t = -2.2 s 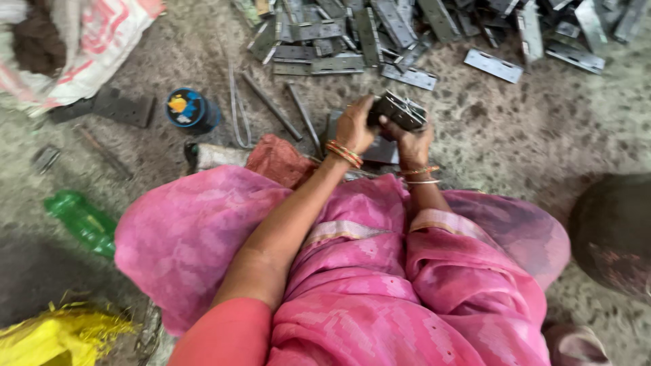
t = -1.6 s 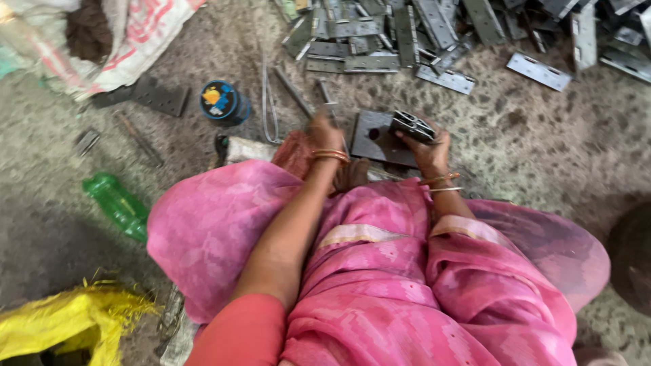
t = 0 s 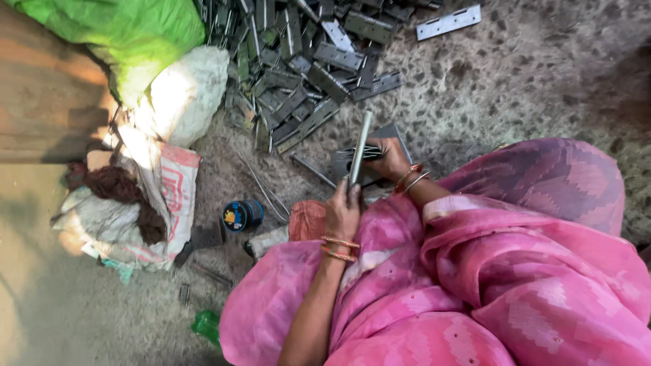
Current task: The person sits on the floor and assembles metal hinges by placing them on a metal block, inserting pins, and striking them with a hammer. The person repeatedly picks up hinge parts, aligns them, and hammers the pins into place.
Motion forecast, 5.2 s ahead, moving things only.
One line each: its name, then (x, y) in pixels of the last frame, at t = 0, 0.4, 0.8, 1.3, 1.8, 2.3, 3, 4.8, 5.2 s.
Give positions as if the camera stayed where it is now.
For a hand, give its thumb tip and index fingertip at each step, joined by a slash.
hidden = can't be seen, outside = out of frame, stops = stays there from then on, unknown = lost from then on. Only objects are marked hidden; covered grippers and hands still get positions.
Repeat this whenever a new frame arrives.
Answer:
stack of steel hinges: (364, 154) (367, 149) (363, 143) (356, 143) (363, 144) (360, 140) (360, 145) (363, 136) (365, 140)
thick steel rod: (359, 153) (54, 281) (350, 144) (282, 154) (81, 196) (356, 142) (355, 156) (159, 162) (352, 149)
left hand: (360, 180)/(356, 176) (155, 241)/(148, 220) (344, 170)/(340, 168) (340, 174)/(335, 173) (124, 217)/(142, 191) (349, 178)/(349, 176) (354, 182)/(349, 181) (219, 194)/(232, 188) (351, 178)/(346, 183)

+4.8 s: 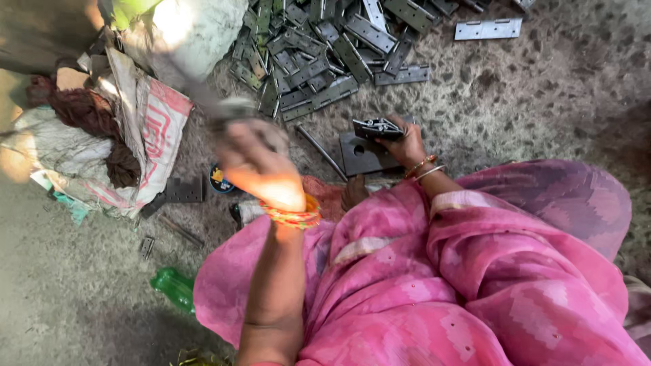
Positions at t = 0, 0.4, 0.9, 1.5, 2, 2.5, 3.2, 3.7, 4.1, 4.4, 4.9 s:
stack of steel hinges: (377, 128) (379, 132) (380, 130) (381, 134) (385, 128) outside hidden hidden hidden hidden hidden
thick steel rod: (198, 94) (373, 136) (286, 143) (287, 150) stops
steel butt hinge: (334, 94) (334, 94) (334, 94) (334, 94) (334, 94) (334, 94) (334, 94) (332, 102) (337, 106) (338, 112) (341, 128)
left hand: (250, 142)/(262, 141) (364, 164)/(357, 169) (293, 154)/(297, 161) (371, 140)/(363, 126) (324, 125)/(339, 125) (341, 165)/(351, 172) (333, 162)/(335, 164) (330, 125)/(322, 107) (336, 128)/(322, 109) (341, 123)/(334, 123) (337, 139)/(337, 140)
right hand: (377, 144)/(382, 126) (376, 142)/(380, 123) (379, 142)/(381, 122) (382, 143)/(384, 129) (392, 126)/(395, 112) unknown

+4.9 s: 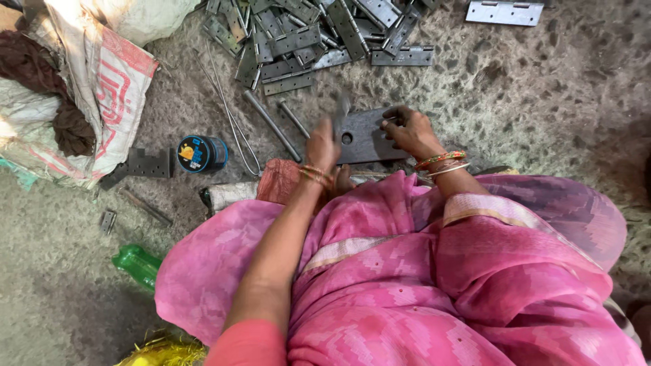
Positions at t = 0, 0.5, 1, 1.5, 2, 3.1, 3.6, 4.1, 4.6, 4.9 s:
steel butt hinge: (340, 114) (385, 127) (366, 104) (363, 106) (362, 108) (386, 119) (377, 128) (371, 123) stops
steel butt hinge: (285, 69) (285, 69) (285, 69) (285, 69) (285, 69) (285, 69) (285, 69) (277, 74) (303, 83) (390, 126)
steel butt hinge: (289, 83) (289, 83) (289, 83) (289, 83) (289, 83) (289, 83) (289, 83) (289, 83) (301, 89) (336, 101)
left hand: (331, 121)/(331, 121) (382, 125)/(375, 120) (378, 125)/(363, 120) (363, 125)/(348, 110) (350, 118)/(355, 109) (376, 134)/(374, 130) (290, 93)/(281, 77) (280, 88)/(282, 79) (301, 96)/(301, 90) (341, 106)/(342, 103)
right hand: (384, 126)/(386, 119) (383, 124)/(373, 93) (386, 87)/(372, 89) (391, 87)/(394, 98) (382, 89)/(387, 90) (404, 113)/(409, 105) (394, 127)/(396, 113) (384, 125)/(392, 114) (385, 121)/(396, 115) (388, 115)/(398, 111)

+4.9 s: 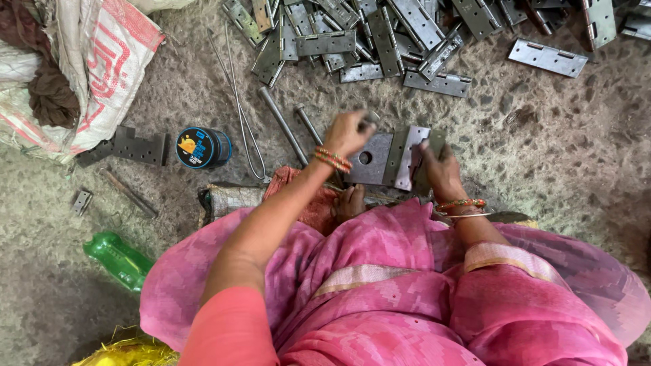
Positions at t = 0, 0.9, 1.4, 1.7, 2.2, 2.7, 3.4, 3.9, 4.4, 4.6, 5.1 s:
steel butt hinge: (403, 158) (410, 135) hidden hidden hidden hidden hidden hidden hidden hidden hidden
steel butt hinge: (421, 159) (432, 129) hidden hidden hidden hidden hidden hidden hidden hidden hidden
steel butt hinge: (367, 121) (339, 77) (334, 105) (335, 99) (356, 112) (403, 147) (419, 127) (405, 133) (354, 63) (341, 97) (378, 126)
left hand: (371, 126)/(372, 123) (347, 105)/(333, 84) (332, 117)/(333, 122) (332, 107)/(333, 116) (357, 128)/(342, 104) (397, 168)/(390, 149) (397, 150)/(385, 130) (378, 138)/(375, 135) (345, 109)/(346, 101) (335, 120)/(333, 120) (366, 144)/(364, 142)
right hand: (421, 146)/(428, 141) (423, 132)/(435, 121) outside outside (412, 139)/(421, 123) (413, 129)/(407, 130) (428, 125)/(420, 131) (423, 127)/(417, 128) (439, 120)/(426, 117) (435, 122)/(425, 118) (409, 139)/(407, 136)

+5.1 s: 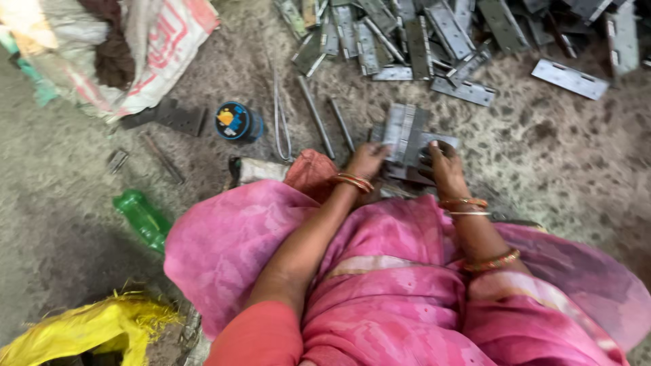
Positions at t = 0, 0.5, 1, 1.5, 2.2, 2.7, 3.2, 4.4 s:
long steel bolt: (343, 127) (343, 127) (343, 127) (343, 127) (343, 127) (343, 127) (343, 127) outside
steel butt hinge: (405, 134) (417, 147) (417, 145) (418, 141) (422, 139) (422, 134) (398, 149) (398, 149)
steel butt hinge: (308, 53) (308, 53) (311, 53) (307, 62) (348, 62) (395, 125) (477, 132) (480, 153)
steel butt hinge: (330, 37) (330, 37) (330, 37) (317, 81) (313, 51) stops
left hand: (393, 148)/(390, 148) (320, 83)/(317, 74) (317, 80)/(297, 61) (325, 108)/(300, 89) (360, 92)/(348, 83) (393, 150)/(383, 137) (344, 133)/(338, 128) (566, 107)/(585, 76)
right hand: (434, 147)/(431, 146) (431, 158)/(437, 147) (430, 152)/(441, 145) (428, 149)/(438, 140) (425, 138)/(435, 128) (411, 133)/(414, 133) (463, 133)/(482, 135) (465, 152)/(482, 146)

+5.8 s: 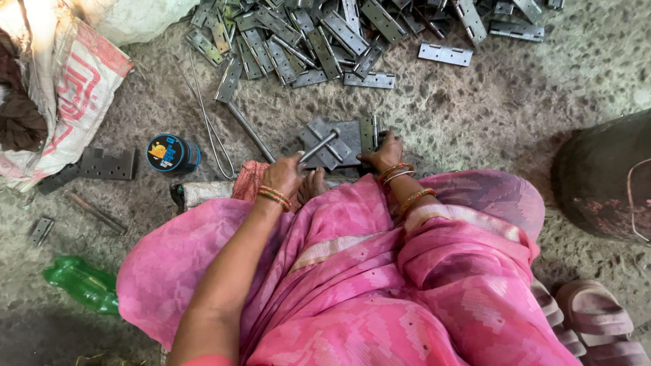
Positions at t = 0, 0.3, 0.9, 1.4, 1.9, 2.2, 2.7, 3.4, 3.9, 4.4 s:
long steel bolt: (315, 148) (305, 148) (329, 114) (328, 105) (330, 152) (268, 138) (288, 130) stops
steel butt hinge: (324, 142) (324, 142) (324, 142) (324, 142) (324, 142) (324, 142) (320, 142) (332, 137) (460, 101) hidden
steel butt hinge: (369, 135) (365, 127) (357, 132) (356, 132) (368, 139) (382, 113) hidden hidden hidden hidden
left hand: (303, 165)/(302, 159) (295, 164)/(294, 157) (322, 122)/(322, 114) (317, 127)/(309, 133) (320, 167)/(308, 166) (269, 157)/(265, 161) (301, 143)/(287, 128) (321, 130)/(316, 120) (315, 130)/(322, 131) (318, 142)/(324, 143)
right hand: (359, 155)/(384, 134) (357, 145)/(379, 129) (396, 118)/(397, 118) (363, 143)/(379, 133) (372, 149)/(384, 146) (398, 120)/(401, 116) (507, 83)/(512, 75) (366, 138)/(379, 121) (501, 120)/(485, 135) outside

